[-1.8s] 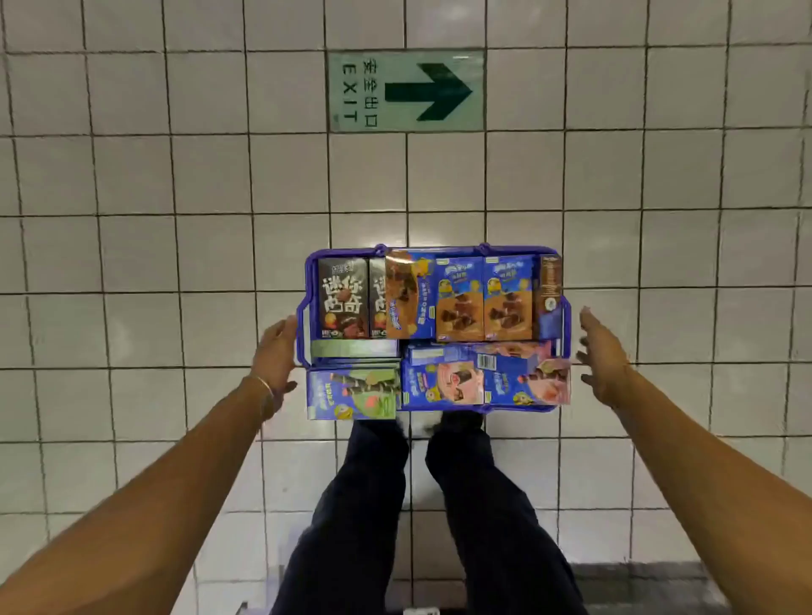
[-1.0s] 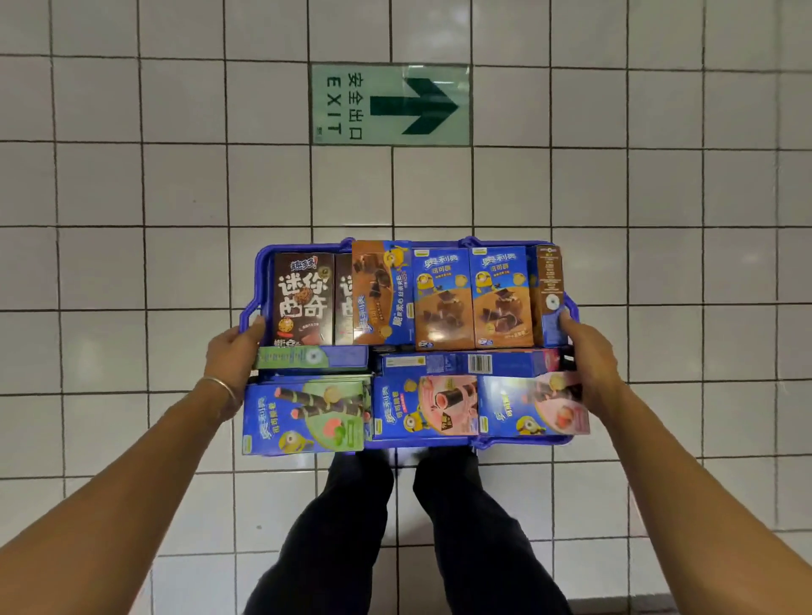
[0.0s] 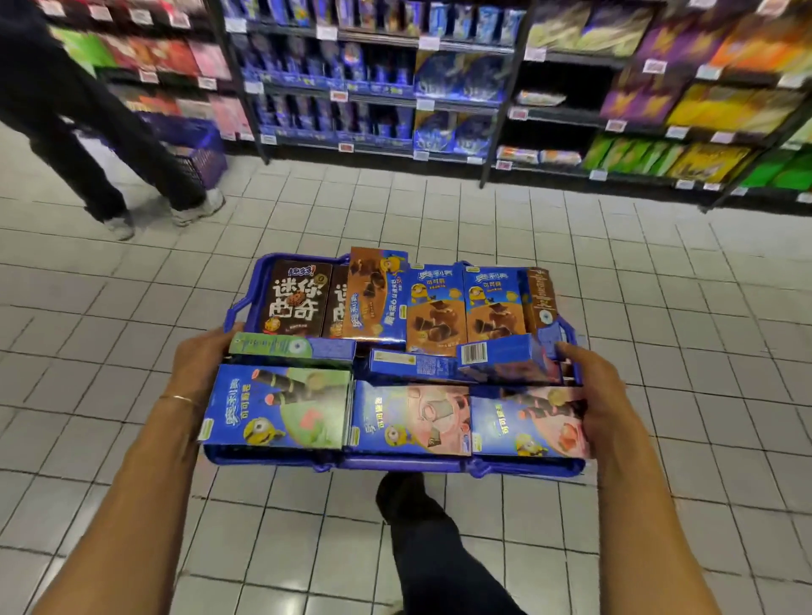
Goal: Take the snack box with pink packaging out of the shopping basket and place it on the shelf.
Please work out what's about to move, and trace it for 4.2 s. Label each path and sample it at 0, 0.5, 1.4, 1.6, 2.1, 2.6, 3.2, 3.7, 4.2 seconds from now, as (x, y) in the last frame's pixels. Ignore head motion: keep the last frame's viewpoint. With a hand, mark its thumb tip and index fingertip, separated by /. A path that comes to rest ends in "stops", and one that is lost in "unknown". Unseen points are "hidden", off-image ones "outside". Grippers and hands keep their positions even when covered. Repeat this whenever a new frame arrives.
purple shopping basket: (400, 365) (368, 185) (361, 86) (365, 116) (370, 159) (372, 159) (370, 148) stops
pink and blue wafer roll box: (507, 359) (507, 359) (507, 359) (507, 359) (507, 359) (507, 359) (396, 144) (398, 128) (372, 137)
left hand: (247, 326)/(246, 342) (243, 153)/(248, 171) (298, 78)/(310, 77) (312, 103)/(313, 117) (329, 138)/(336, 154) (330, 135)/(338, 152) (369, 140)/(369, 137) (377, 142)/(383, 150) (370, 131)/(372, 134)
right hand: (555, 347)/(546, 355) (485, 164)/(481, 178) (427, 79)/(424, 86) (423, 105)/(420, 113) (414, 154)/(413, 161) (416, 152)/(416, 161) (399, 143)/(403, 134) (402, 126)/(408, 121) (368, 145)/(372, 140)

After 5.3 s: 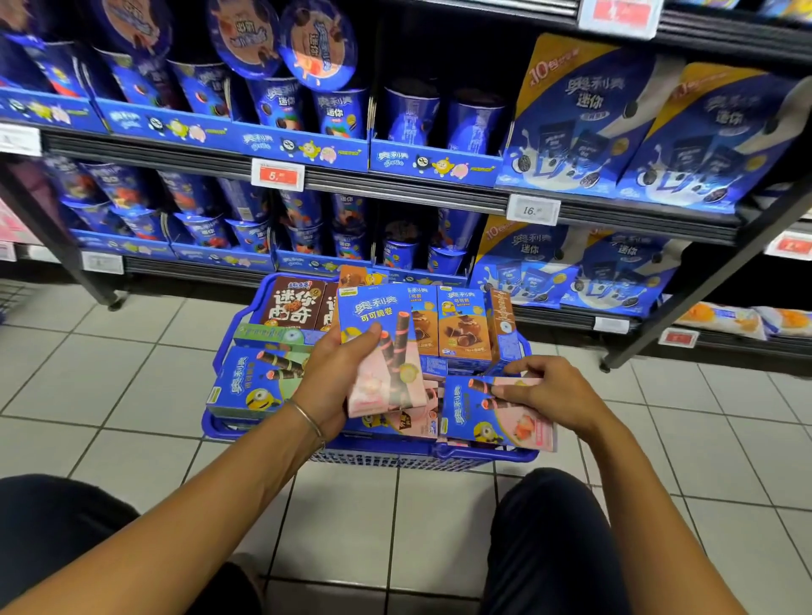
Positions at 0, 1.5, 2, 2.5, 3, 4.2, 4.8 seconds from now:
pink and blue wafer roll box: (497, 413) (334, 307) (337, 312) (350, 338) hidden hidden hidden
pink and blue wafer roll box: (400, 422) (400, 422) (384, 409) (389, 291) (364, 319) (306, 292) (302, 305)
pink and blue wafer roll box: (398, 352) (398, 352) (398, 352) hidden hidden (413, 339) (372, 293)
left hand: (380, 329)/(369, 329) (335, 281)/(342, 303) (332, 285)/(337, 298) (338, 294)/(357, 329) (315, 278)/(369, 300) (319, 280)/(338, 283) (327, 273)/(354, 286)
right hand: (492, 389)/(507, 381) (404, 397)/(431, 391) (416, 405)/(433, 387) (424, 343)/(409, 300) (364, 346)/(402, 306) (429, 343)/(434, 336) (397, 298)/(386, 302)

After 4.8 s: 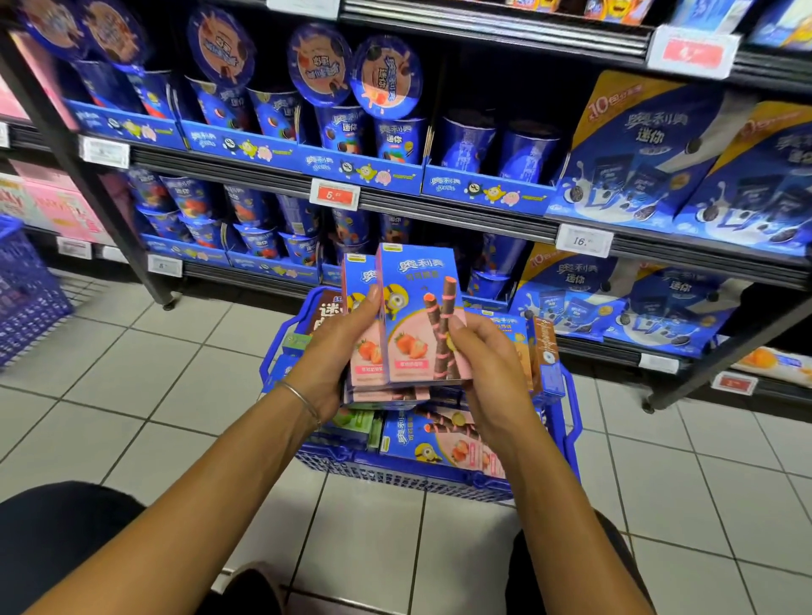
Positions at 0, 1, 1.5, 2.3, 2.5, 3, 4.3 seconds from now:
pink and blue wafer roll box: (363, 323) (372, 321) (324, 274) hidden hidden hidden hidden
pink and blue wafer roll box: (422, 314) (414, 325) (363, 271) hidden hidden hidden hidden
left hand: (383, 293)/(404, 306) (358, 280)/(383, 318) (292, 265)/(310, 284) unknown
right hand: (448, 322)/(436, 325) (431, 322)/(411, 325) (383, 273)/(365, 277) unknown

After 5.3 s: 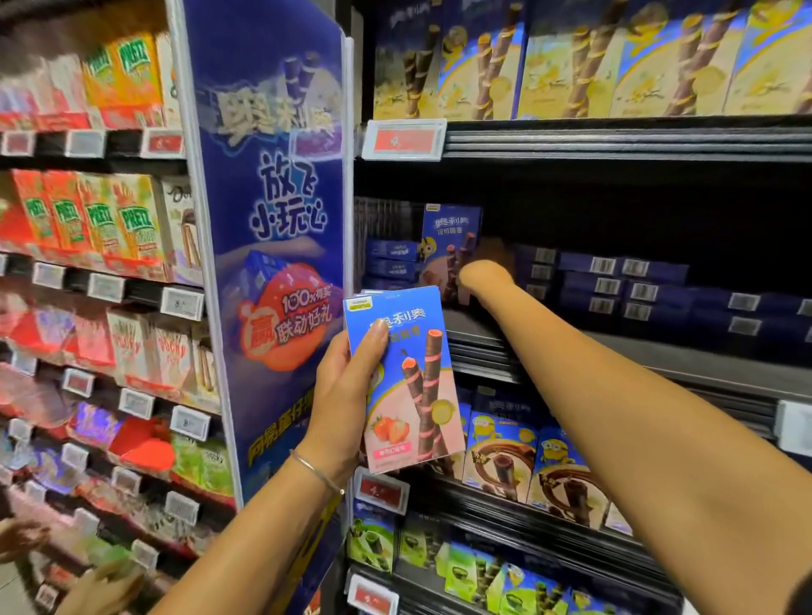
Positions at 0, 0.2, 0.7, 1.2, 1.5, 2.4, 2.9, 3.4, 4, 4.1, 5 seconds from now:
pink and blue wafer roll box: hidden hidden hidden (424, 361) (409, 339) (415, 341) (420, 341) (424, 341) (503, 295) (548, 263) (571, 268)
pink and blue wafer roll box: (405, 378) (408, 379) (430, 374) (531, 309) (526, 268) (511, 261) stops
left hand: (383, 320)/(393, 327) (390, 320)/(400, 330) (408, 319)/(431, 326) (405, 314)/(419, 324) (390, 292)/(405, 304) (391, 293)/(406, 305) (398, 292)/(414, 309) (402, 291)/(417, 305) (425, 273)/(440, 285) (419, 279)/(418, 281) (411, 278)/(409, 279)
right hand: (457, 263)/(474, 252) (470, 266)/(474, 262) (451, 393)/(466, 372) (549, 328)/(548, 332) (538, 282)/(543, 290) unknown

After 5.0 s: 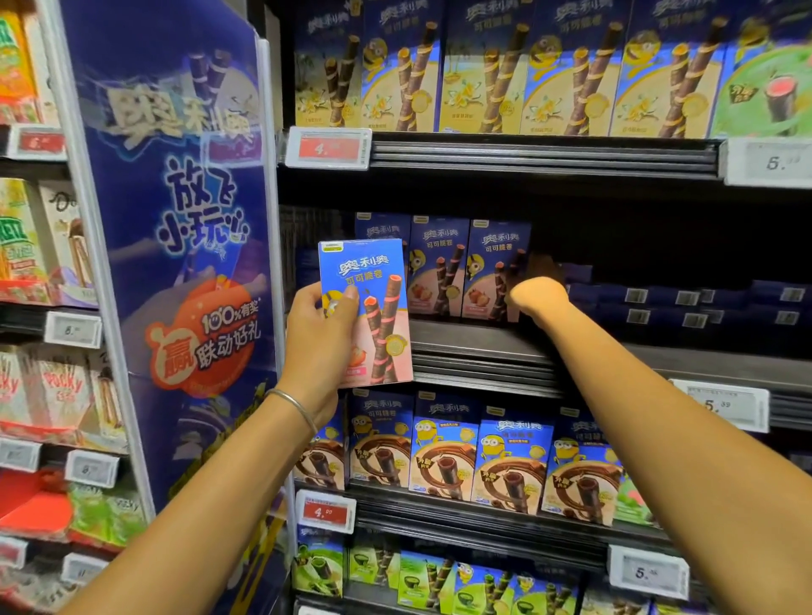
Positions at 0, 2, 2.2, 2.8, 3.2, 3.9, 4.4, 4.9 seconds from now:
pink and blue wafer roll box: (365, 312) (554, 277) (554, 276) (554, 275) (555, 274) (549, 288) (549, 288) hidden
pink and blue wafer roll box: (382, 230) (382, 262) (382, 262) (384, 261) (383, 261) (383, 283) (383, 283) hidden
left hand: (344, 288)/(343, 289) (382, 280)/(352, 276) (382, 279)/(352, 278) (410, 271)/(344, 214) (406, 272)/(344, 217) (442, 240)/(407, 237) (526, 443)/(510, 421) outside
right hand: (510, 283)/(523, 273) (569, 302)/(577, 285) (553, 284)/(568, 275) (511, 284)/(585, 259) (525, 283)/(584, 259) (565, 276)/(576, 282) (713, 425)/(696, 413) outside

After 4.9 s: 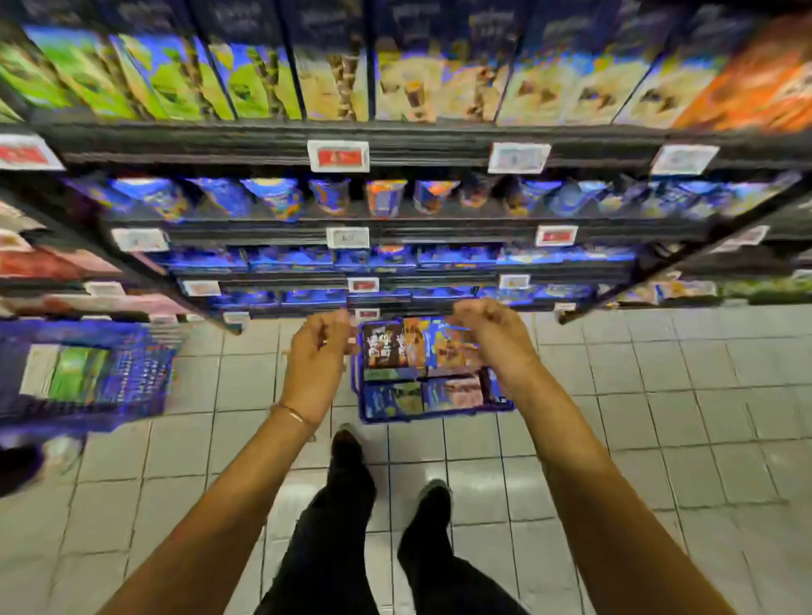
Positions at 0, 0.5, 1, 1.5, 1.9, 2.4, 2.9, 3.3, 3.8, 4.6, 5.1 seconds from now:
pink and blue wafer roll box: (453, 393) (453, 393) (453, 393) (447, 400) (450, 401) (453, 364) (429, 374) (425, 372) (425, 375) (405, 363) (416, 377)
pink and blue wafer roll box: hidden hidden hidden hidden hidden (456, 413) (456, 413) (456, 413) (454, 406) (463, 401) (442, 405)
left hand: (341, 315)/(352, 324) (404, 374)/(410, 380) (415, 362)/(424, 369) (422, 369)/(431, 377) (427, 369)/(433, 372) (442, 369)/(435, 366) (433, 370)/(428, 360) (429, 366)/(426, 365) (427, 368)/(421, 373) (408, 358)/(403, 354) (435, 372)/(438, 375)
right hand: (454, 313)/(455, 314) (454, 386)/(459, 386) (440, 396)/(451, 381) (443, 398)/(450, 390) (453, 395)/(455, 387) (465, 370)/(464, 363) (443, 378)/(444, 371) (453, 389)/(459, 380) (456, 393)/(457, 383) (473, 377)/(472, 379) (446, 374)/(446, 369)

